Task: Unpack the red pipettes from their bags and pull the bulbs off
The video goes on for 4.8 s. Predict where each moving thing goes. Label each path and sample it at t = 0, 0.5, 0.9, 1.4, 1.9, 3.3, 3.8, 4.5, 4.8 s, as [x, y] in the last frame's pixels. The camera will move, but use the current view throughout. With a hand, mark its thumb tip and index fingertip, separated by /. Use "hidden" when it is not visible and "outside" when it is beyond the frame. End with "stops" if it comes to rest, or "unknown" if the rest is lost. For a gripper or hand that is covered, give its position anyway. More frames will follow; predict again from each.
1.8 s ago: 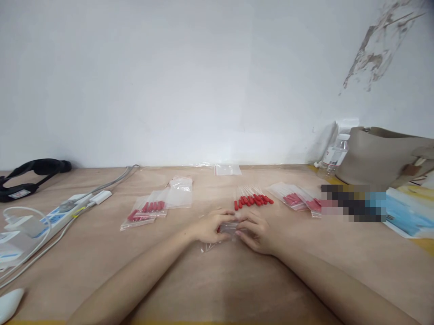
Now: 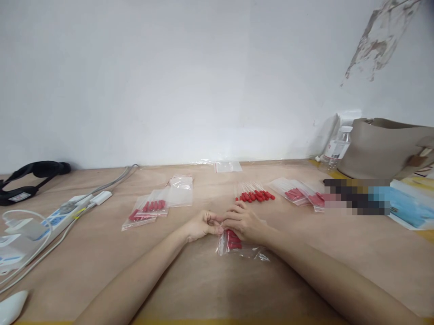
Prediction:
clear zip bag of red pipettes: [240, 244] [242, 244] [239, 238] [239, 231] [238, 231] [237, 231] stops
bunch of red-bulb pipettes: hidden hidden hidden hidden hidden [219, 220] [211, 214] [224, 201] [228, 196]
left hand: [227, 233]/[229, 226] [227, 221]/[225, 217] [222, 222]/[228, 223] [230, 225]/[234, 219] [234, 229]/[232, 222] [224, 227]/[228, 223] [213, 219]/[215, 214] [225, 196]/[228, 197] [233, 207]/[235, 194]
right hand: [228, 224]/[225, 229] [232, 222]/[231, 225] [244, 226]/[245, 222] [247, 230]/[245, 228] [248, 230]/[245, 228] [248, 226]/[244, 224] stops

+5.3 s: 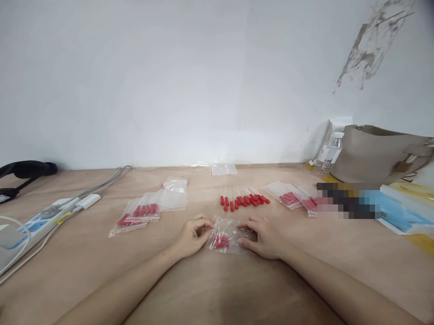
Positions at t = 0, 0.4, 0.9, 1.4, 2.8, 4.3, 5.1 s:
clear zip bag of red pipettes: [229, 236] [230, 237] [229, 237] [230, 235] [230, 234] [174, 201] [175, 200]
clear zip bag of red pipettes: [147, 206] [147, 206] [147, 206] [147, 206] [147, 206] [147, 206] [134, 205]
bunch of red-bulb pipettes: hidden [223, 243] [203, 220] hidden [219, 202] stops
left hand: [214, 227]/[216, 229] [222, 251]/[222, 241] [200, 222]/[202, 219] [206, 200]/[212, 196] [221, 201]/[225, 203] [166, 192]/[174, 185] [133, 197]/[123, 201]

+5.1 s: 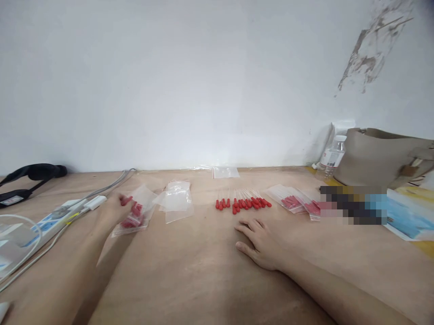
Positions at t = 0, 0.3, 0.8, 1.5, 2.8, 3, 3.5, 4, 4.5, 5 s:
clear zip bag of red pipettes: [139, 206] [200, 218] [237, 236] [236, 244] [240, 239] stops
left hand: [138, 199]/[128, 202] [194, 212]/[188, 206] [228, 233]/[218, 219] [233, 243]/[230, 236] [228, 239]/[234, 237] [231, 244]/[235, 237] [228, 247]/[231, 243] [230, 244]/[232, 238] [232, 239]/[233, 234] [229, 237]/[232, 233]
right hand: [240, 245]/[235, 229] [250, 228]/[247, 214] [242, 249]/[235, 224] [230, 234]/[225, 237] [248, 243]/[246, 233] [247, 240]/[246, 232] [248, 244]/[245, 231] [249, 241]/[246, 232] [249, 242]/[246, 230] [249, 243]/[244, 229]

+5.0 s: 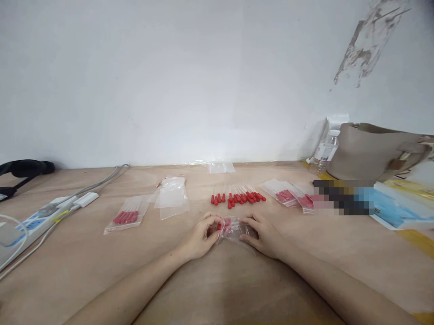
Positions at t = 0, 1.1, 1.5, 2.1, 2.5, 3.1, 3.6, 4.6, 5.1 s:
bunch of red-bulb pipettes: [221, 226] [205, 220] [173, 191] [204, 205] [206, 197] stops
left hand: [223, 232]/[226, 227] [213, 227]/[213, 222] [179, 190]/[177, 190] [209, 209]/[210, 191] [215, 208]/[209, 193] [205, 191]/[201, 190] [207, 196]/[204, 194] [225, 232]/[222, 221] [218, 230]/[220, 228]
right hand: [243, 237]/[238, 223] [244, 237]/[238, 223] [244, 237]/[239, 223] [244, 237]/[239, 223] [244, 237]/[239, 223] [244, 237]/[239, 223] [244, 237]/[239, 223] [250, 248]/[240, 219] [248, 248]/[239, 220]

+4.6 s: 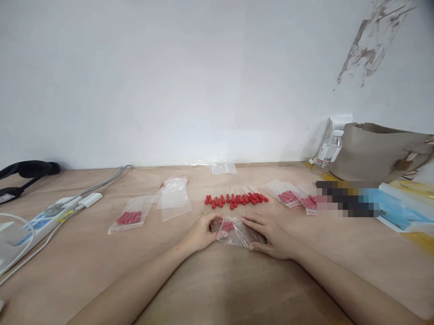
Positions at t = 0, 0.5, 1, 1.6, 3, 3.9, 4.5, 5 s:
clear zip bag of red pipettes: [235, 232] [235, 233] [234, 231] hidden hidden [164, 209] stops
clear zip bag of red pipettes: [132, 214] [132, 214] [132, 214] [132, 214] [132, 214] [145, 231] [232, 232] [229, 237]
bunch of red-bulb pipettes: [227, 226] [222, 226] [184, 181] [222, 199] stops
left hand: [227, 233]/[224, 221] [220, 230]/[222, 229] [185, 183]/[186, 178] [222, 199]/[230, 198] unknown

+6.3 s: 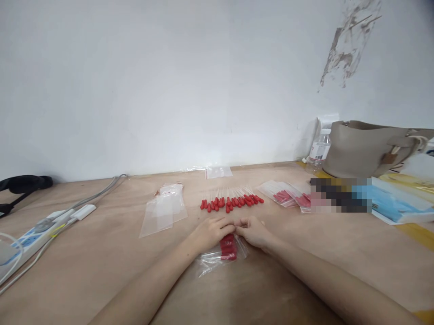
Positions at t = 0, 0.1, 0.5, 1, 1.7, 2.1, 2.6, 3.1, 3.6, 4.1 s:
clear zip bag of red pipettes: [221, 255] [221, 255] [220, 246] [225, 239] [219, 235] [220, 236] [220, 237] [220, 239] [220, 236] [216, 240]
bunch of red-bulb pipettes: hidden hidden hidden [229, 231] [236, 218] [250, 184] [228, 202] stops
left hand: [231, 231]/[234, 233] [231, 231]/[234, 232] [225, 226]/[232, 226] [218, 250]/[221, 230] [211, 245]/[217, 227] [212, 246]/[219, 230] [212, 247]/[219, 230] [213, 251]/[220, 230] [214, 244]/[221, 227] [215, 249]/[220, 227]

